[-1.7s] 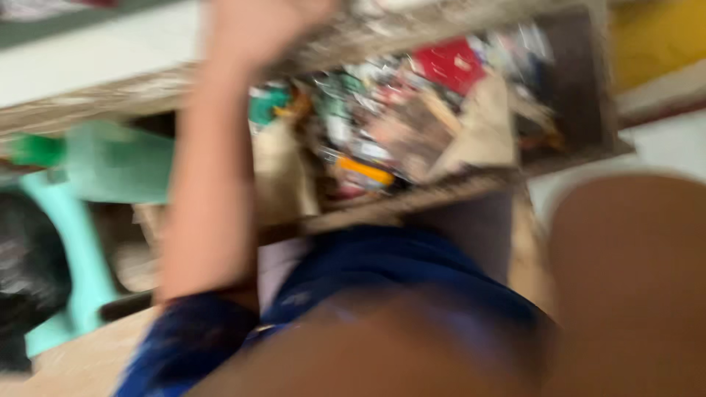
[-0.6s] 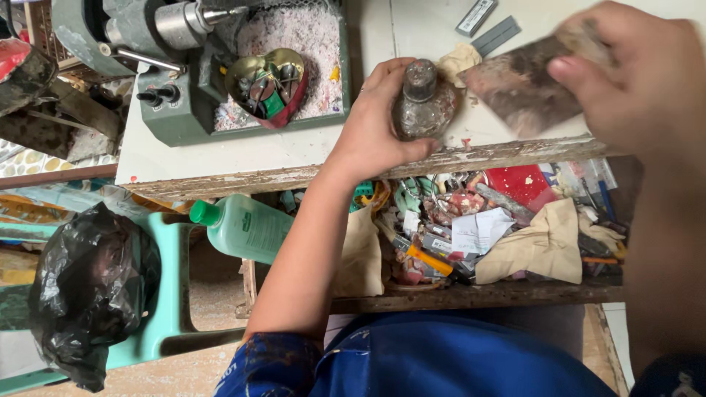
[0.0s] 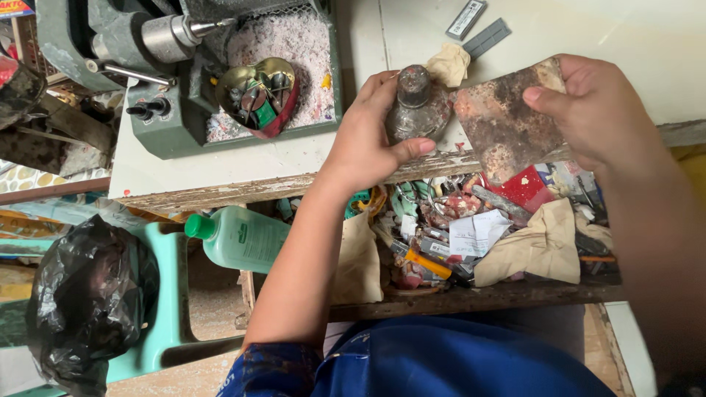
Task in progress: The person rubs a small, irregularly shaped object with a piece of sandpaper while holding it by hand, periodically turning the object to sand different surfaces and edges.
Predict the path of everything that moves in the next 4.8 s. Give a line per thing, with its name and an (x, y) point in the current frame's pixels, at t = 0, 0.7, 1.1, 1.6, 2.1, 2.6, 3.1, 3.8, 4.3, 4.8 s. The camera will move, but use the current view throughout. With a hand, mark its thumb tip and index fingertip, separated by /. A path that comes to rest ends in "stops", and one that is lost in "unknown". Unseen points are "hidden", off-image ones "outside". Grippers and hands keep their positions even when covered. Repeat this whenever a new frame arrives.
stained brown sandpaper-like sheet: (510, 118) (503, 119) (501, 124) (497, 126) (480, 155) (452, 169) (469, 109) (485, 90) (494, 79) (490, 116)
flat gray blade strip: (485, 39) (485, 39) (485, 39) (485, 39) (485, 39) (485, 39) hidden hidden hidden (459, 52)
left hand: (434, 149)/(404, 76) (442, 143)/(408, 76) (444, 145)/(392, 57) (445, 143)/(393, 59) (434, 140)/(399, 65) (440, 144)/(394, 71) (447, 145)/(395, 76) (447, 139)/(394, 80) (444, 139)/(391, 72) (442, 135)/(384, 75)
right hand: (530, 91)/(537, 73) (520, 92)/(511, 75) (515, 97)/(507, 85) (519, 106)/(517, 94) (505, 175)/(505, 151) (463, 166)/(448, 131) (495, 86)/(505, 60) (444, 92)/(442, 69) (516, 34)/(536, 52) (464, 53)/(484, 24)

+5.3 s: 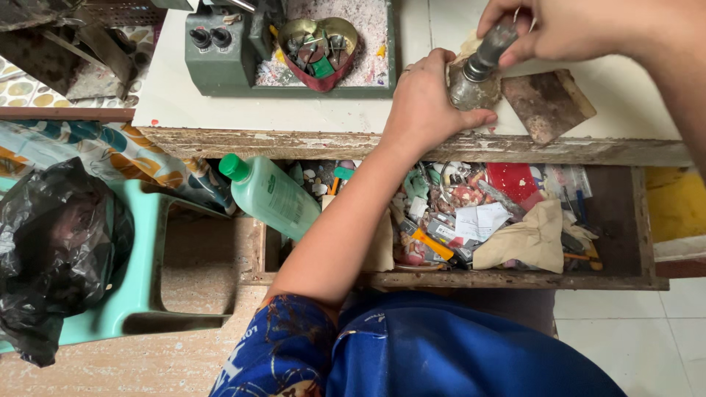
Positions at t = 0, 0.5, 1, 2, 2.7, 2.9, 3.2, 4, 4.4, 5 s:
stained brown sandpaper-like sheet: (547, 104) (547, 104) (547, 104) (601, 64) (557, 69) (557, 64) (551, 68) (549, 77) (550, 78) (550, 84)
flat gray blade strip: (498, 42) (491, 53) (482, 59) (557, 36) stops
left hand: (490, 119)/(447, 59) (491, 120)/(447, 58) (491, 119)/(447, 54) (463, 124)/(453, 54) (461, 129)/(460, 56) (467, 130)/(466, 49) (470, 126)/(468, 53) (478, 130)/(463, 50) (479, 127)/(467, 52) (487, 122)/(466, 50)
right hand: (502, 63)/(493, 31) (504, 70)/(482, 44) (488, 74)/(463, 44) (622, 56)/(625, 47) (557, 64)/(554, 25) (560, 50)/(559, 15) (548, 51)/(552, 21) (553, 62)/(551, 45) (554, 65)/(550, 42) (560, 67)/(556, 46)

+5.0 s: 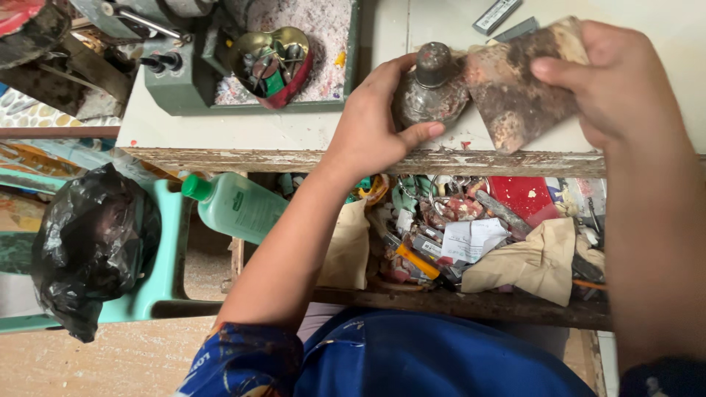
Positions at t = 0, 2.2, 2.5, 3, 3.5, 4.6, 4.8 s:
stained brown sandpaper-like sheet: (524, 84) hidden (487, 103) (511, 76) (534, 93) (526, 96) (527, 96)
left hand: (441, 132)/(414, 53) (445, 134)/(404, 56) (442, 134)/(406, 63) (440, 135)/(406, 61) (437, 145)/(404, 25) (430, 133)/(426, 50) (434, 134)/(425, 53)

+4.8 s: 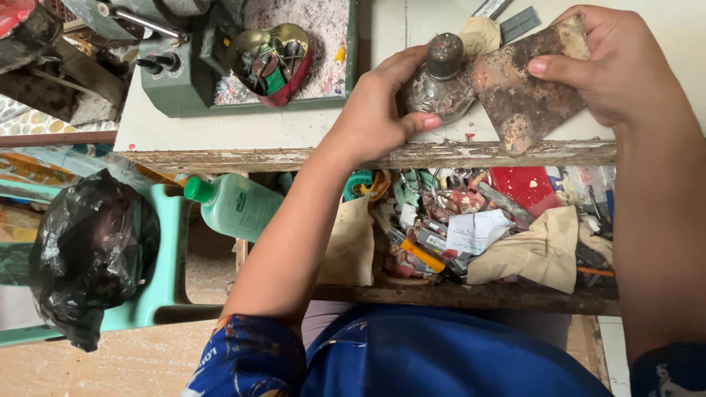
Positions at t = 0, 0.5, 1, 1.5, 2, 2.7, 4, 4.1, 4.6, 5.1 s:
stained brown sandpaper-like sheet: (529, 84) (536, 114) (500, 135) (494, 133) (490, 136) (491, 129) (497, 130) (499, 130) (487, 129) (476, 113)
left hand: (438, 126)/(426, 46) (442, 127)/(431, 40) (442, 125)/(436, 58) (446, 135)/(438, 43) (441, 131)/(433, 57) (438, 132)/(435, 57) (440, 131)/(432, 57) (438, 131)/(432, 58) (437, 127)/(434, 55) (454, 122)/(433, 54)
right hand: (534, 67)/(538, 52) (543, 98)/(544, 72) (526, 133)/(539, 106) (522, 134)/(534, 106) (519, 140)/(534, 113) (518, 129)/(531, 100) (523, 128)/(543, 101) (523, 129)/(541, 100) (511, 130)/(529, 105) (504, 119)/(527, 90)

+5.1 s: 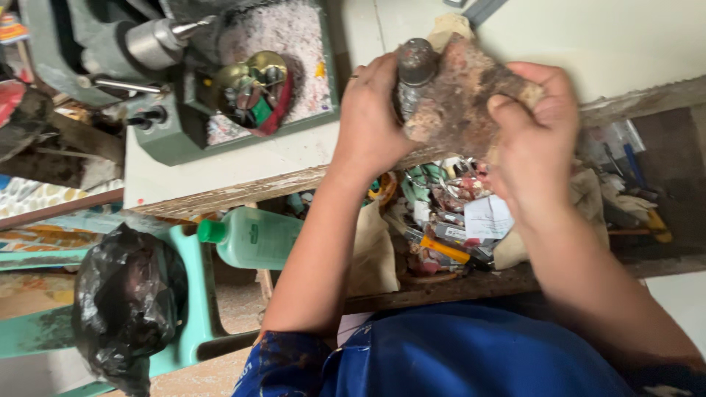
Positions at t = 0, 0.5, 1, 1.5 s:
stained brown sandpaper-like sheet: (463, 100) (487, 118) (478, 110) (474, 108)
left hand: (440, 116)/(405, 50) (427, 121)/(400, 41) (423, 114)/(396, 47) (423, 110)/(397, 49)
right hand: (493, 102)/(512, 67) (514, 117)/(534, 85) (509, 111)/(527, 83) (502, 111)/(522, 83)

